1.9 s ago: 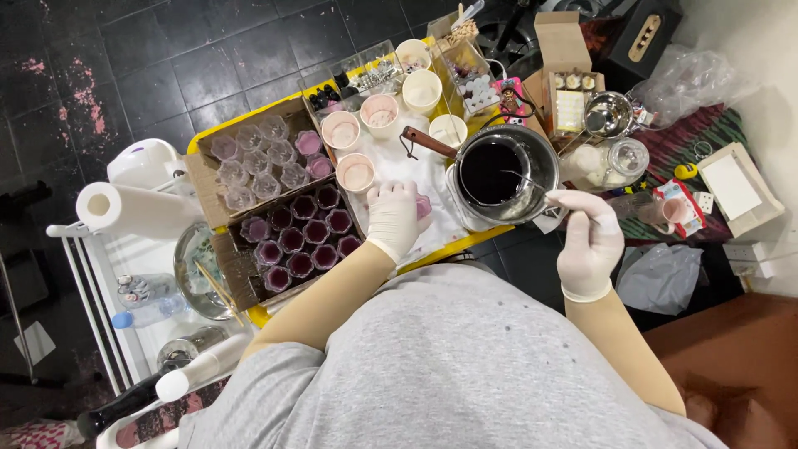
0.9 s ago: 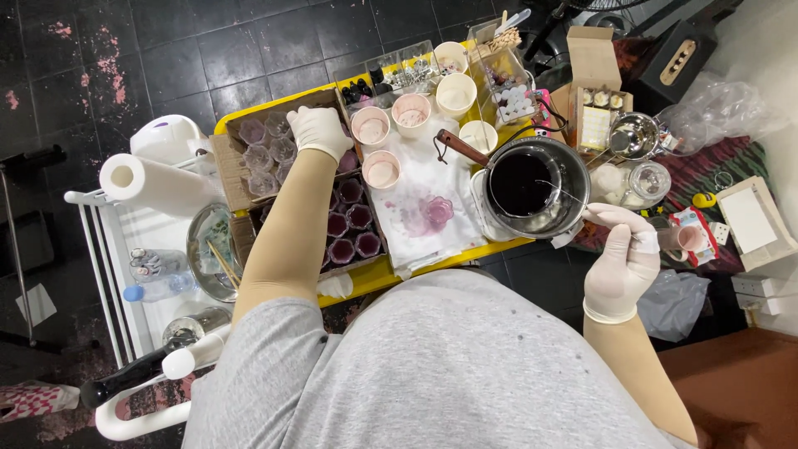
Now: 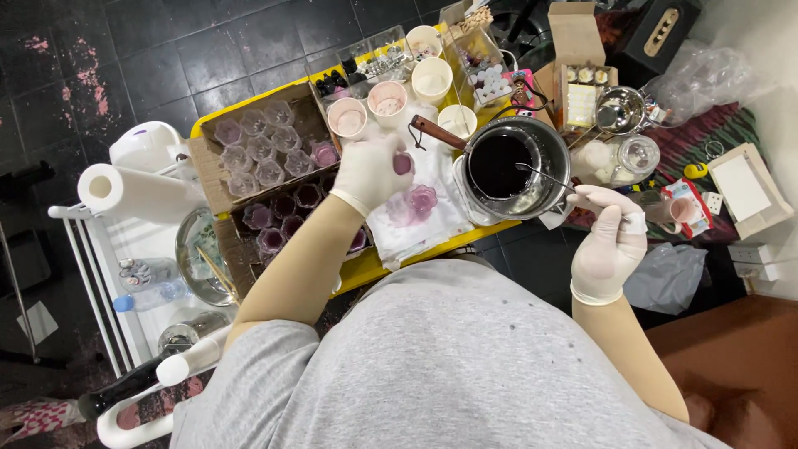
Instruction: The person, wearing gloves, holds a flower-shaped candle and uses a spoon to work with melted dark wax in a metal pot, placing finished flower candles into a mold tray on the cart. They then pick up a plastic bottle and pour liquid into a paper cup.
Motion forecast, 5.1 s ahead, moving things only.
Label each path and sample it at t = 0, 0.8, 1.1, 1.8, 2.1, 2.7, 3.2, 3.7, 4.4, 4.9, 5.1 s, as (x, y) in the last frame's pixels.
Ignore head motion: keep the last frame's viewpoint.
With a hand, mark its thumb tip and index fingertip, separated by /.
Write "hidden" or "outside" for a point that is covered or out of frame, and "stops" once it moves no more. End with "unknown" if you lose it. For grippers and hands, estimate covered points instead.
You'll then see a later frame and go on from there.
purple flower-shaped candle: (324, 153) (324, 153) (324, 153) hidden hidden (350, 182) (411, 219) stops
long metal spoon: (557, 182) (556, 179) (555, 184) (559, 187) (560, 187) (561, 178) (576, 171) (590, 179) (598, 177) (465, 165) (420, 161)
left hand: (408, 172)/(401, 153) (414, 194)/(410, 177) (331, 160)/(317, 141) (339, 163)/(314, 151) (344, 160)/(319, 146) (366, 195)/(345, 149) (417, 230)/(404, 205) (425, 234)/(409, 197) (391, 234)/(363, 199) (346, 241)/(315, 217) (345, 244)/(314, 222)
right hand: (614, 208)/(599, 198) (612, 209)/(600, 198) (612, 211)/(598, 202) (621, 214)/(607, 203) (620, 214)/(606, 203) (611, 215)/(596, 203) (639, 172)/(631, 164) (648, 178)/(635, 169) (661, 175)/(645, 163) (354, 165)/(343, 157) (320, 123)/(320, 126)

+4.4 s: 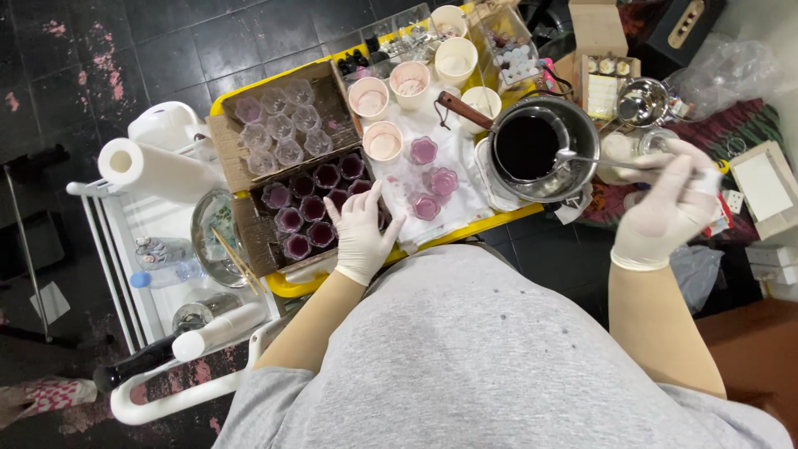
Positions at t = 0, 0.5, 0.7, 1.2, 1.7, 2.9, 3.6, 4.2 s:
long metal spoon: (620, 163) (484, 149) (438, 144) (340, 133) (341, 130) (345, 127) (342, 115) (363, 102)
left hand: (405, 219)/(378, 183) (359, 225)/(328, 200) (358, 228)/(327, 204) (355, 233)/(327, 209) stops
right hand: (686, 160)/(669, 149) (374, 143)/(364, 135) (339, 103)/(338, 106) (341, 132)/(342, 135) (349, 126)/(348, 130) (359, 123)/(356, 126) (345, 99)/(343, 103) (370, 61)/(367, 69)

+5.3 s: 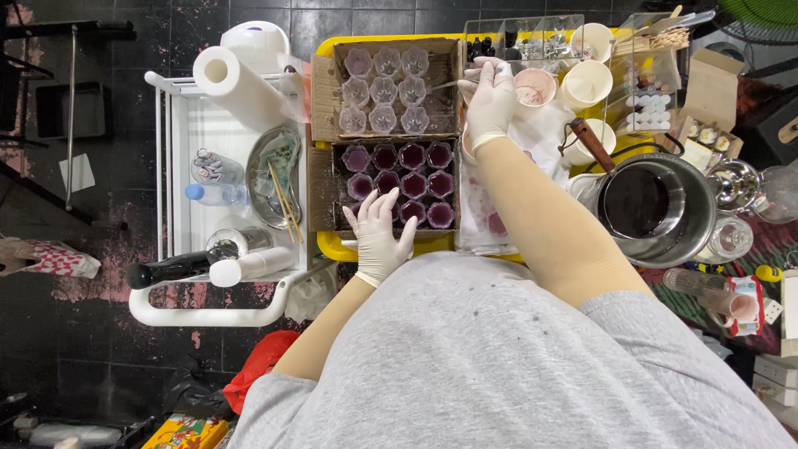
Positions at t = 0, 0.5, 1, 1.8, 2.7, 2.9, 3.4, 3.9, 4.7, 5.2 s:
long metal spoon: (459, 82) (484, 75) (488, 91) (614, 126) (687, 238) (676, 243) (702, 235) (680, 226) (697, 225) (713, 231)
left hand: (416, 222)/(395, 191) (415, 222)/(395, 190) (414, 221)/(393, 190) (415, 124)/(489, 110) (464, 167)/(506, 161) (458, 168)/(499, 164) (465, 175)/(500, 174) (488, 174)/(518, 172) (492, 179)/(519, 176) (459, 167)/(486, 167)
right hand: (488, 62)/(478, 62) (524, 59)/(510, 56) (534, 76)/(522, 71) (730, 125)/(704, 103) (727, 252)/(726, 243) (706, 256)/(701, 245) (738, 256)/(736, 243) (706, 237)/(704, 220) (769, 235)/(762, 219) (780, 238)/(780, 223)

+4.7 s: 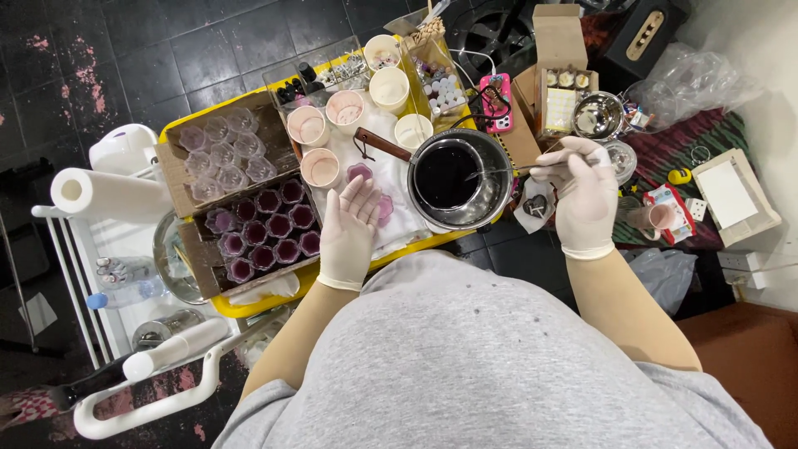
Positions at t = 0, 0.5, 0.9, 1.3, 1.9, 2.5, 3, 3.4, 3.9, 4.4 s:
long metal spoon: (521, 168) (534, 169) (489, 174) (278, 156) (285, 146) (281, 142) (282, 149) (279, 144) (295, 128) (296, 126)
left hand: (329, 192)/(361, 179) (300, 191)/(334, 181) (264, 207)/(297, 193) (235, 239)/(265, 218) (224, 242)/(253, 222) (232, 238)/(259, 219) (238, 242)/(259, 221) (235, 240)/(261, 221) (233, 242)/(259, 222) (232, 244)/(255, 222)
right hand: (577, 156)/(567, 144) (582, 157)/(578, 144) (555, 175)/(550, 162) (286, 154)/(279, 150) (295, 142)/(290, 143) (289, 136)/(283, 137) (291, 141)/(284, 145) (285, 141)/(276, 137) (295, 111)/(290, 109) (298, 107)/(293, 105)

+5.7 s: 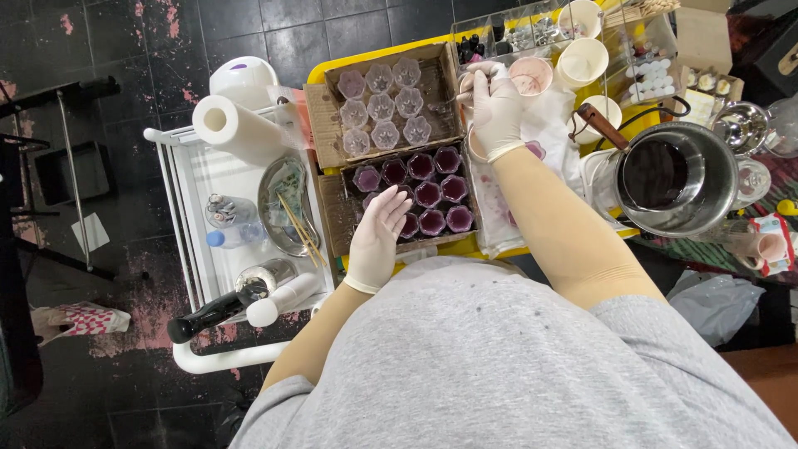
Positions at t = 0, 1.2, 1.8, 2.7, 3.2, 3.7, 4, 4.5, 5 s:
long metal spoon: (461, 96) outside outside outside outside (718, 215) (709, 208) (728, 189) (759, 178)
left hand: (379, 206)/(396, 187) (413, 204)/(429, 187) (497, 194)/(509, 182) (582, 179)/(588, 155) (579, 123)/(557, 86) (645, 215)/(659, 189) (636, 206)/(640, 190) (624, 210)/(636, 186) (613, 213)/(627, 192)
right hand: (475, 71)/(470, 70) outside (710, 213)/(699, 204) (746, 168)/(740, 164) (706, 196)/(704, 189) (648, 216)/(658, 202) (642, 210)/(647, 201) (654, 161)/(653, 161) (667, 145)/(676, 137)

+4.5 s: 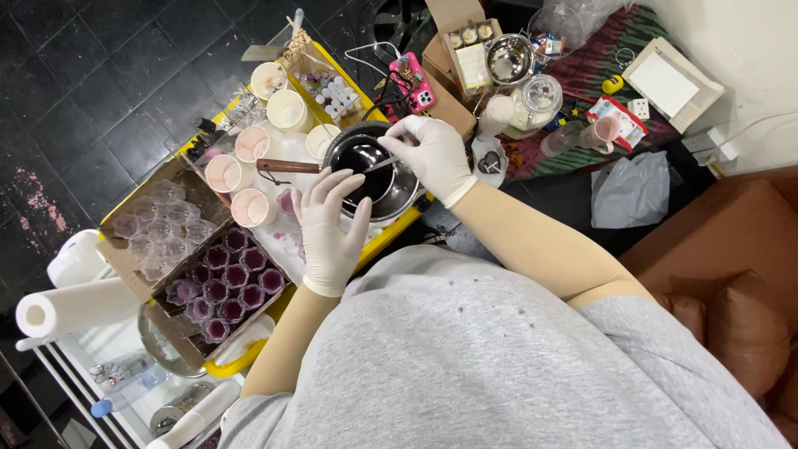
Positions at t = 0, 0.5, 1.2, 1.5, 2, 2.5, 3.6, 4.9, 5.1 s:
long metal spoon: (380, 165) (379, 149) (358, 137) (328, 151) (123, 320) stops
clear plastic bottle with blue cap: (130, 392) (130, 392) (130, 392) (130, 392) (130, 392) (120, 374) (64, 382) (218, 298) (232, 294)
left hand: (369, 203)/(362, 180) (359, 211)/(355, 190) (351, 219)/(348, 200) (342, 225)/(336, 209) (299, 272)/(290, 256) (155, 360)/(135, 364) (63, 376)/(42, 380) (190, 281)/(197, 264) (221, 300)/(187, 258)
right hand: (382, 144)/(390, 141) (387, 124)/(399, 109) (398, 110)/(397, 101) (404, 97)/(408, 78) (461, 97)/(455, 85) (363, 171)/(359, 168) (281, 271)/(269, 257) (265, 288)/(239, 251) (271, 303)/(255, 249)

